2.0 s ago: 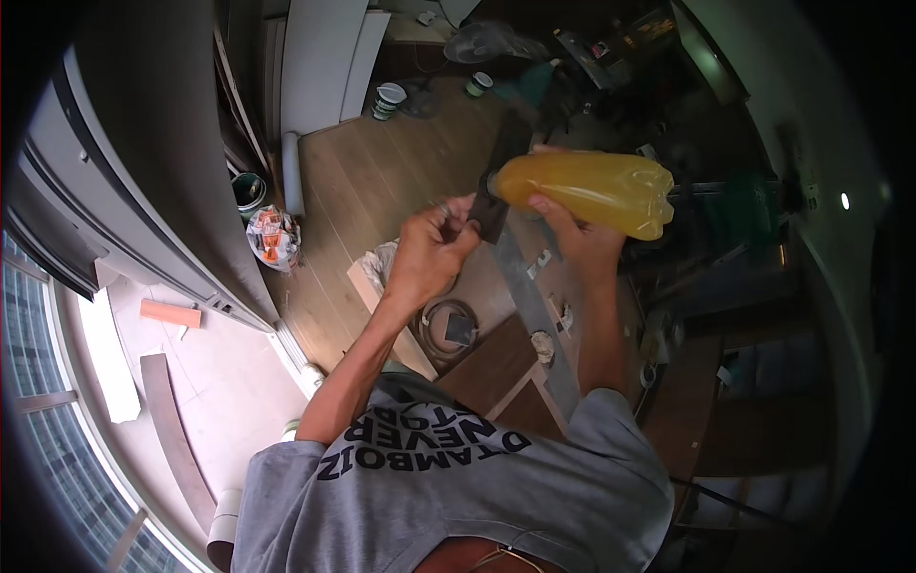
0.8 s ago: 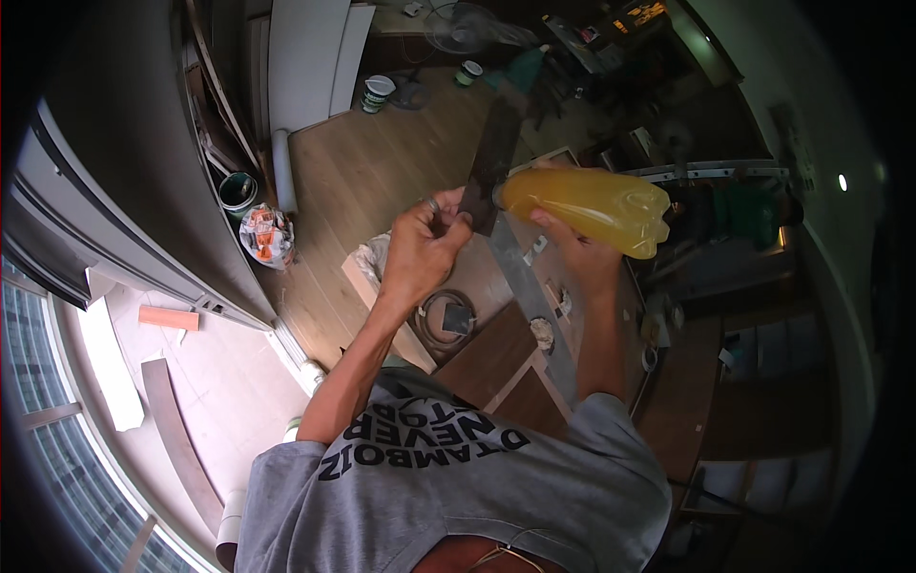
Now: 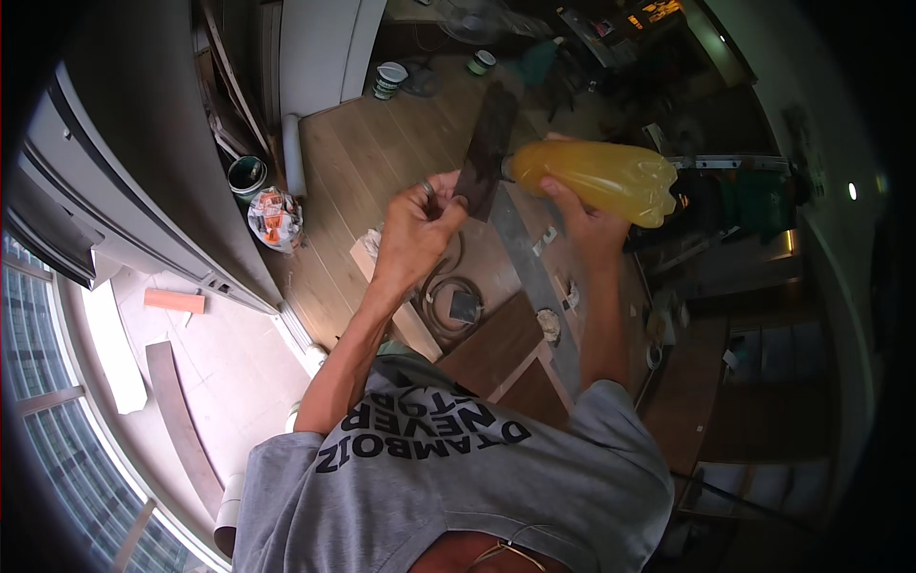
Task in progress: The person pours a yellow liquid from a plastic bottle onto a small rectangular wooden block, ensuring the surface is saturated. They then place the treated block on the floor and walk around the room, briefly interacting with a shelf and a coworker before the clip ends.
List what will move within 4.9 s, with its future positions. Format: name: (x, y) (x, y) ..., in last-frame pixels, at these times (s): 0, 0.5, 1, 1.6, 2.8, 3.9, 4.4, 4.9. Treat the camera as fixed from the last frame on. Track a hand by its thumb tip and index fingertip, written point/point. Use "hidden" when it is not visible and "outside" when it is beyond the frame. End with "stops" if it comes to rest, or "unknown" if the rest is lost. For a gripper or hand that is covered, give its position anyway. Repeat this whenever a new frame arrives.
plastic bottle of yellow liquid: (593, 179) (579, 187) (608, 173) (629, 179) (587, 226) (578, 199) (579, 191) (564, 170)
dark brown rectangular veneer strip: (485, 150) (468, 138) (486, 138) (518, 138) (482, 125) (479, 117) (476, 112) (462, 118)
left hand: (463, 202)/(471, 184) (445, 191)/(450, 175) (464, 193)/(467, 173) (496, 201)/(495, 182) (463, 188)/(467, 171) (461, 180)/(465, 162) (459, 180)/(459, 163) (451, 188)/(449, 169)
right hand: (547, 173)/(555, 154) (543, 195)/(551, 171) (584, 173)/(592, 152) (590, 168)/(601, 151) (536, 217)/(549, 196) (520, 202)/(539, 168) (530, 188)/(546, 162) (507, 175)/(524, 145)

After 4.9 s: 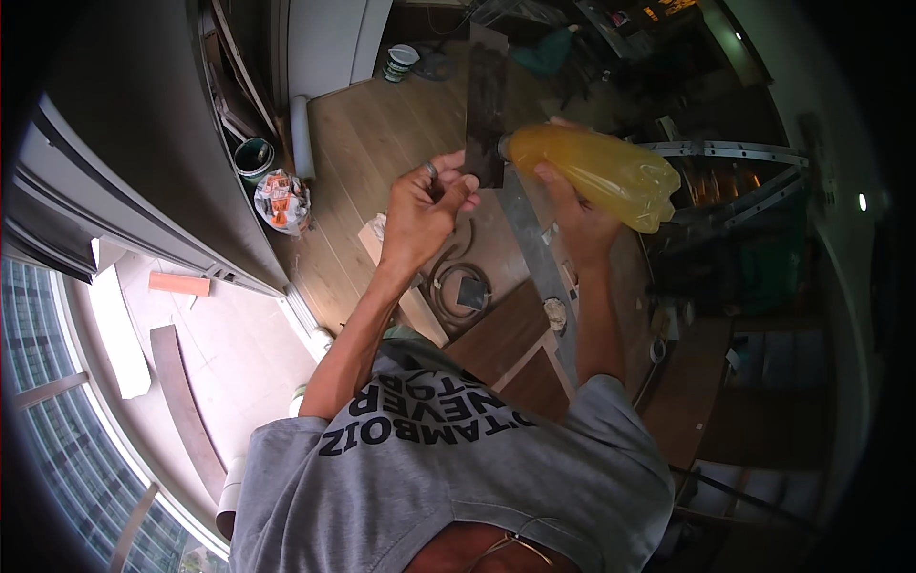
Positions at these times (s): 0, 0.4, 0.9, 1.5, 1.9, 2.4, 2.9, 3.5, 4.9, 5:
plastic bottle of yellow liquid: (593, 170) (589, 183) (579, 166) (574, 162) (570, 168) (574, 189) (534, 241) (597, 202) (505, 203) (503, 202)
dark brown rectangular veneer strip: (487, 107) (493, 115) (498, 130) (490, 134) (493, 137) (480, 146) (458, 160) (495, 164) (453, 158) (455, 165)
left hand: (473, 180)/(470, 159) (476, 185)/(474, 164) (471, 196)/(474, 184) (466, 198)/(472, 187) (465, 203)/(471, 191) (452, 204)/(460, 196) (442, 223)/(440, 210) (479, 227)/(474, 216) (467, 212)/(457, 206) (466, 219)/(456, 214)
right hand: (534, 171)/(553, 141) (531, 177)/(551, 149) (520, 173)/(533, 144) (515, 165)/(525, 140) (512, 174)/(525, 148) (533, 192)/(541, 173) (553, 240)/(535, 226) (569, 196)/(575, 180) (515, 198)/(499, 196) (513, 198)/(499, 196)

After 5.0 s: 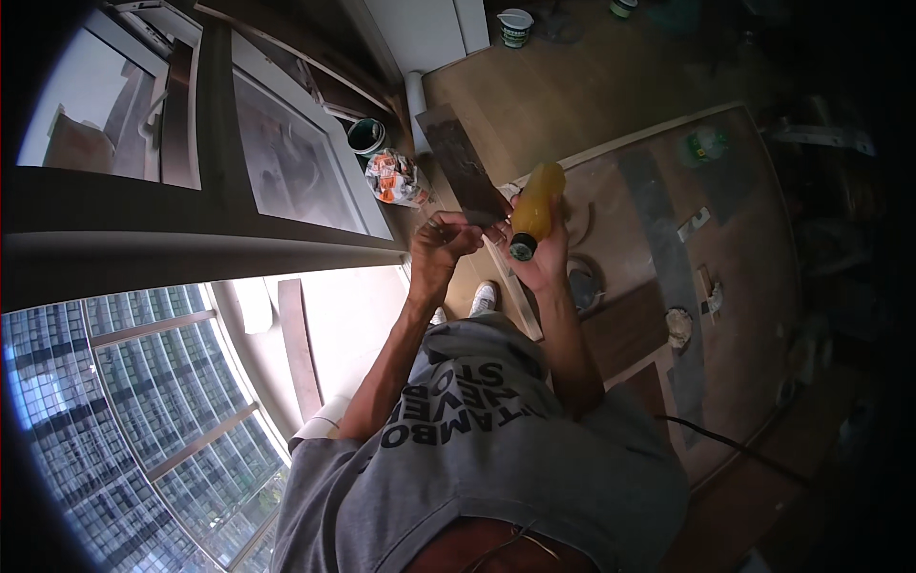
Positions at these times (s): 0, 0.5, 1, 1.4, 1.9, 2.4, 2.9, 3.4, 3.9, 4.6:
plastic bottle of yellow liquid: (537, 206) (543, 220) (546, 226) (539, 226) (622, 184) (696, 128) (639, 90) (569, 209) (510, 280) (599, 326)
dark brown rectangular veneer strip: (462, 165) (481, 212) (487, 229) (472, 234) (415, 153) (430, 135) (387, 138) (360, 153) (371, 173) (379, 204)
left hand: (476, 230)/(468, 224) (497, 276)/(481, 250) (449, 265)/(481, 218) (451, 252)/(491, 198) (416, 175)/(416, 128) (433, 164)/(438, 96) (403, 175)/(401, 95) (379, 191)/(376, 110) (392, 216)/(383, 133) (399, 248)/(394, 162)
right hand: (556, 198)/(526, 199) (562, 209)/(530, 214) (562, 215)/(531, 219) (553, 210)/(520, 211) (630, 186)/(603, 169) (660, 136)/(665, 84) (618, 90)/(621, 56) (492, 205)/(504, 158) (443, 261)/(444, 227) (531, 303)/(556, 260)

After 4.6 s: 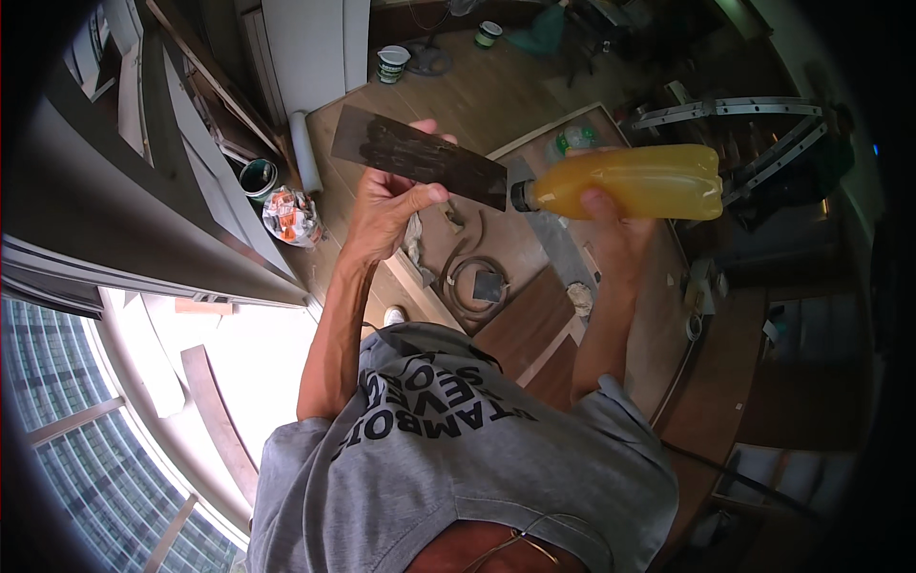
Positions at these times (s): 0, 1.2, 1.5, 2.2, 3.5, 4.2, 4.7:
plastic bottle of yellow liquid: (623, 183) (603, 227) (592, 224) (586, 209) (576, 190) (578, 181) (616, 233)
dark brown rectangular veneer strip: (419, 158) (425, 200) (414, 201) (393, 184) (378, 186) (501, 150) (524, 172)
left hand: (446, 189)/(429, 125) (445, 233)/(430, 168) (433, 234)/(417, 168) (408, 222)/(395, 155) (387, 228)/(388, 164) (485, 188)/(482, 152) (496, 184)/(500, 181)
right hand: (579, 188)/(588, 160) (553, 230)/(558, 212) (543, 236)/(548, 212) (537, 222)/(544, 193) (523, 204)/(531, 178) (539, 187)/(547, 171) (605, 228)/(605, 227)

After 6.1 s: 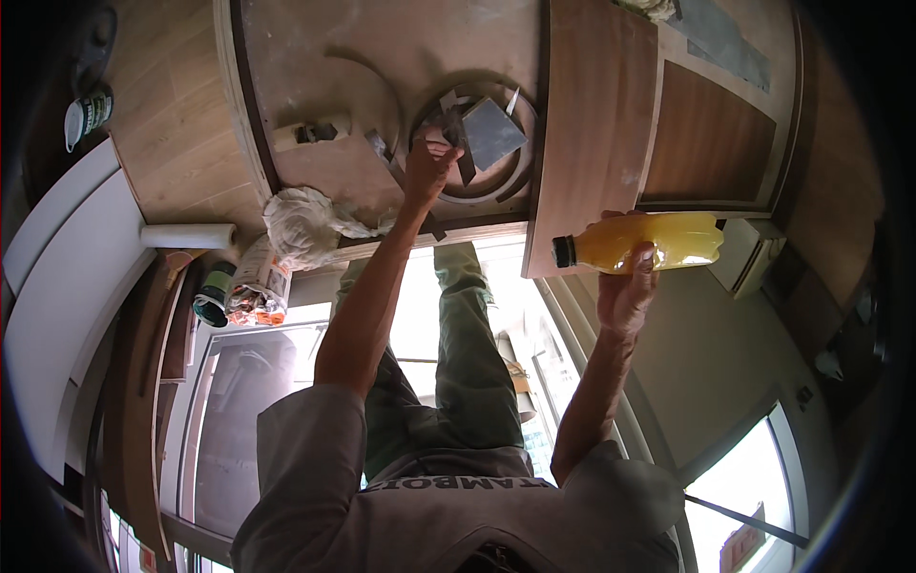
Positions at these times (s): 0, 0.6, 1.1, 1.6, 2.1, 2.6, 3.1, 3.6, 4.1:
plastic bottle of yellow liquid: (641, 244) (631, 238) (625, 238) (630, 238) (640, 244) outside hidden outside outside
dark brown rectangular veneer strip: (458, 138) (447, 141) (448, 137) (436, 145) stops
small wooden hand plane block: (312, 133) (312, 133) (312, 133) (319, 128) (293, 116) (273, 358) outside outside outside
left hand: (461, 151)/(441, 133) (452, 157)/(431, 141) (448, 155)/(432, 142) (326, 147)/(311, 117) (310, 129)/(302, 114) (213, 381)/(267, 311) outside outside outside
right hand: (647, 248)/(636, 214) (631, 244)/(627, 211) (624, 244)/(621, 210) (646, 245)/(626, 206) (658, 250)/(631, 212) outside/(621, 569) unknown

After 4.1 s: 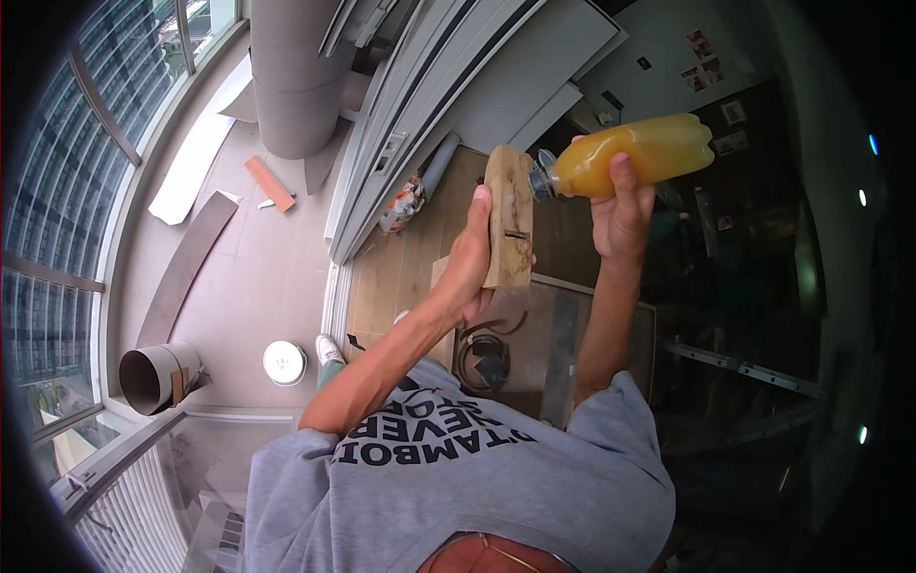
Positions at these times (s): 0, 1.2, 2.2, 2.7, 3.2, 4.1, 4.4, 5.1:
plastic bottle of yellow liquid: (630, 156) (590, 186) (587, 212) (624, 154) (608, 173) (605, 212) (639, 183) (617, 191)
small wooden hand plane block: (510, 218) (484, 220) (484, 221) (491, 231) (492, 232) (487, 241) stops
left hand: (480, 189)/(525, 216) (454, 190)/(498, 216) (455, 187)/(495, 218) (462, 192)/(509, 229) (462, 195)/(506, 231) (461, 197)/(506, 239) (456, 203)/(499, 239) (462, 207)/(504, 241)
right hand: (626, 158)/(608, 136) (517, 195)/(529, 165) (521, 202)/(537, 165) (618, 155)/(610, 123) (548, 170)/(569, 138) (542, 184)/(559, 147) (584, 165)/(604, 130) (551, 182)/(575, 151)

